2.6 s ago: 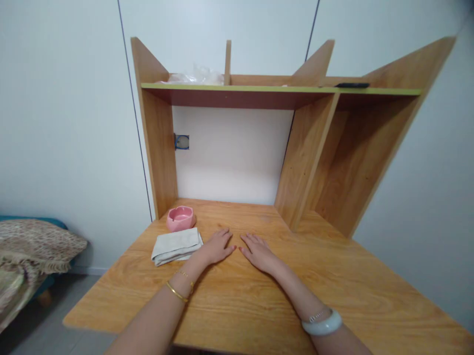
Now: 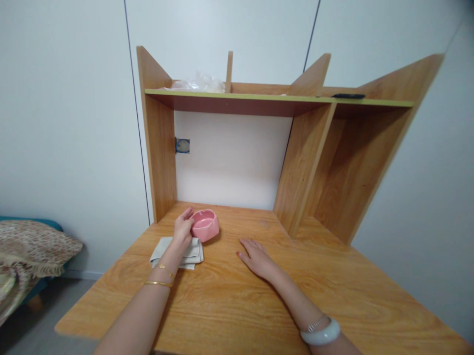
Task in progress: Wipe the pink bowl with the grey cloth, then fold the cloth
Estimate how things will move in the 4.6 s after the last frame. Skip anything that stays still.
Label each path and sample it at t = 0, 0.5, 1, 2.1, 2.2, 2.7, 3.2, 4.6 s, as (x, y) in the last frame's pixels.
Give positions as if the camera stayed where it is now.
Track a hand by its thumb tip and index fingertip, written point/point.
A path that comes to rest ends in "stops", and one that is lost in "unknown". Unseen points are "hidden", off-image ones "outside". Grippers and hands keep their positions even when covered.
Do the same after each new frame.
pink bowl: (204, 225) (227, 238) stops
grey cloth: (178, 252) (178, 252) (178, 252) (178, 252) (178, 252) (178, 252) (169, 249) (266, 237)
left hand: (196, 223)/(194, 207) (217, 235)/(219, 215) (221, 239)/(228, 226) (223, 237)/(226, 220) (223, 237)/(226, 220) unknown

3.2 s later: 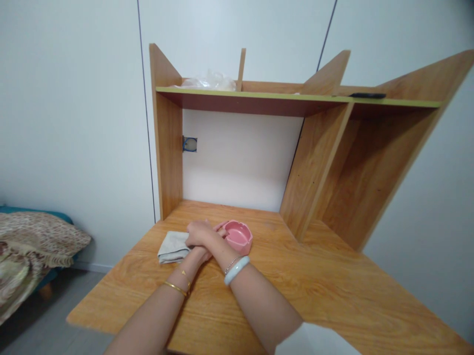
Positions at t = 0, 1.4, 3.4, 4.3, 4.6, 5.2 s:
pink bowl: (238, 238) (235, 238) (247, 237) (245, 226) (244, 227) (238, 233)
grey cloth: (176, 247) (274, 239) (281, 252) (275, 255) stops
left hand: (220, 222)/(223, 219) (229, 236)/(233, 228) (245, 248)/(250, 224) (250, 248)/(240, 225) (246, 247)/(237, 224) (242, 239)/(235, 218)
right hand: (188, 240)/(189, 237) (282, 220)/(280, 218) (249, 241)/(254, 225) (249, 233)/(250, 229) (248, 233)/(255, 225) (248, 237)/(254, 223)

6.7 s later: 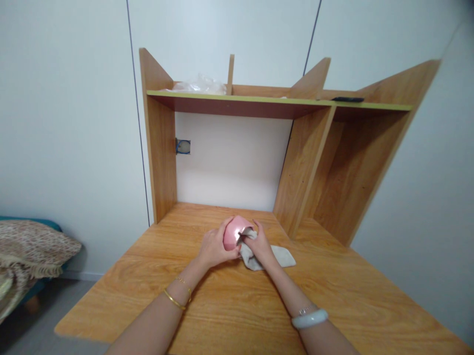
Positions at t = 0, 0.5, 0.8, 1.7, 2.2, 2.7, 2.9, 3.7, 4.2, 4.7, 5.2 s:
grey cloth: (270, 255) (270, 256) (269, 256) (257, 259) (254, 259) (252, 255) (252, 254) (253, 257) stops
left hand: (241, 251)/(232, 219) (238, 248)/(232, 221) (237, 243)/(228, 217) (239, 244)/(230, 223) (234, 245)/(231, 224) (237, 237)/(226, 217) (242, 242)/(231, 221) (239, 249)/(230, 223) (235, 250)/(233, 222) (238, 250)/(235, 222) (245, 253)/(234, 221)

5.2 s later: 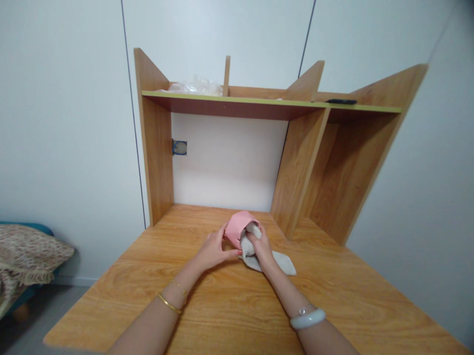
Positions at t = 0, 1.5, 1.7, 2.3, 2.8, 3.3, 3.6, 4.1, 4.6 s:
pink bowl: (241, 228) (232, 237) (231, 237) (232, 236) (238, 228) (236, 228) (234, 235) (233, 234) (239, 229)
left hand: (242, 254)/(232, 222) (228, 247)/(229, 222) (228, 245)/(229, 222) (232, 240)/(227, 220) (242, 250)/(227, 217) (239, 245)/(225, 216) (236, 252)/(229, 221) (233, 247)/(228, 219) (242, 253)/(228, 214)
right hand: (248, 232)/(252, 222) (242, 238)/(248, 224) (242, 240)/(247, 225) (245, 238)/(248, 224) (249, 233)/(255, 220) (245, 233)/(255, 222) (246, 235)/(256, 218) (245, 236)/(251, 219) (246, 231)/(253, 219)

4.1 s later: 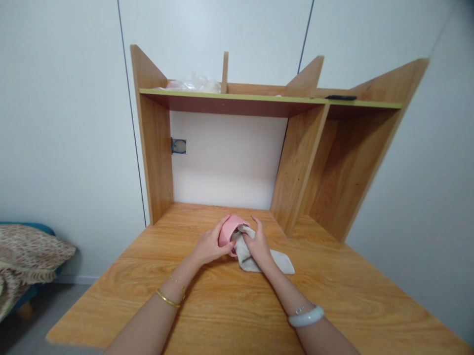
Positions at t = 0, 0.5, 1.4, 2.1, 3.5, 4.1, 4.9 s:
left hand: (234, 245)/(228, 217) (242, 250)/(228, 212) (228, 247)/(226, 219) (235, 244)/(223, 215) (230, 238)/(227, 218) (235, 239)/(223, 224) (226, 240)/(222, 225)

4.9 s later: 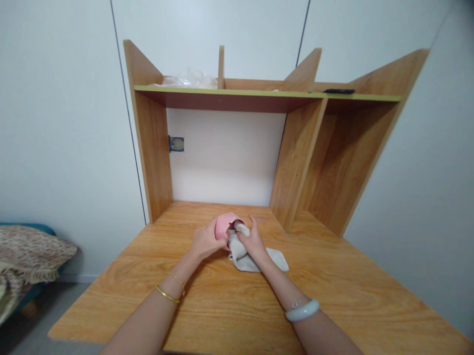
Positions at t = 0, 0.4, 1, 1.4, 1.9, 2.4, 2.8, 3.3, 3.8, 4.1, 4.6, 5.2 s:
pink bowl: (229, 229) (233, 223) (233, 225) (232, 229) (232, 231) (218, 222) (209, 213) (220, 214) (234, 224) (245, 222) (270, 224) (273, 226)
grey cloth: (245, 257) (247, 256) (246, 256) (247, 256) (250, 254) (252, 251) (239, 246) (236, 250) stops
left hand: (225, 236)/(221, 222) (232, 232)/(224, 215) (235, 242)/(223, 212) (234, 246)/(226, 214) (236, 247)/(228, 217) (210, 216)/(212, 220) (197, 212)/(203, 214) (210, 213)/(211, 211) (233, 230)/(224, 214) (232, 231)/(228, 219) (229, 237)/(235, 230) (231, 240)/(239, 238)
right hand: (239, 232)/(248, 216) (245, 229)/(254, 214) (241, 229)/(252, 217) (242, 229)/(254, 214) (245, 227)/(258, 209) (250, 223)/(258, 214) (235, 227)/(243, 215) (241, 219)/(238, 216) (244, 228)/(240, 226) (258, 225)/(251, 226) (281, 223)/(281, 222) (284, 225)/(282, 229)

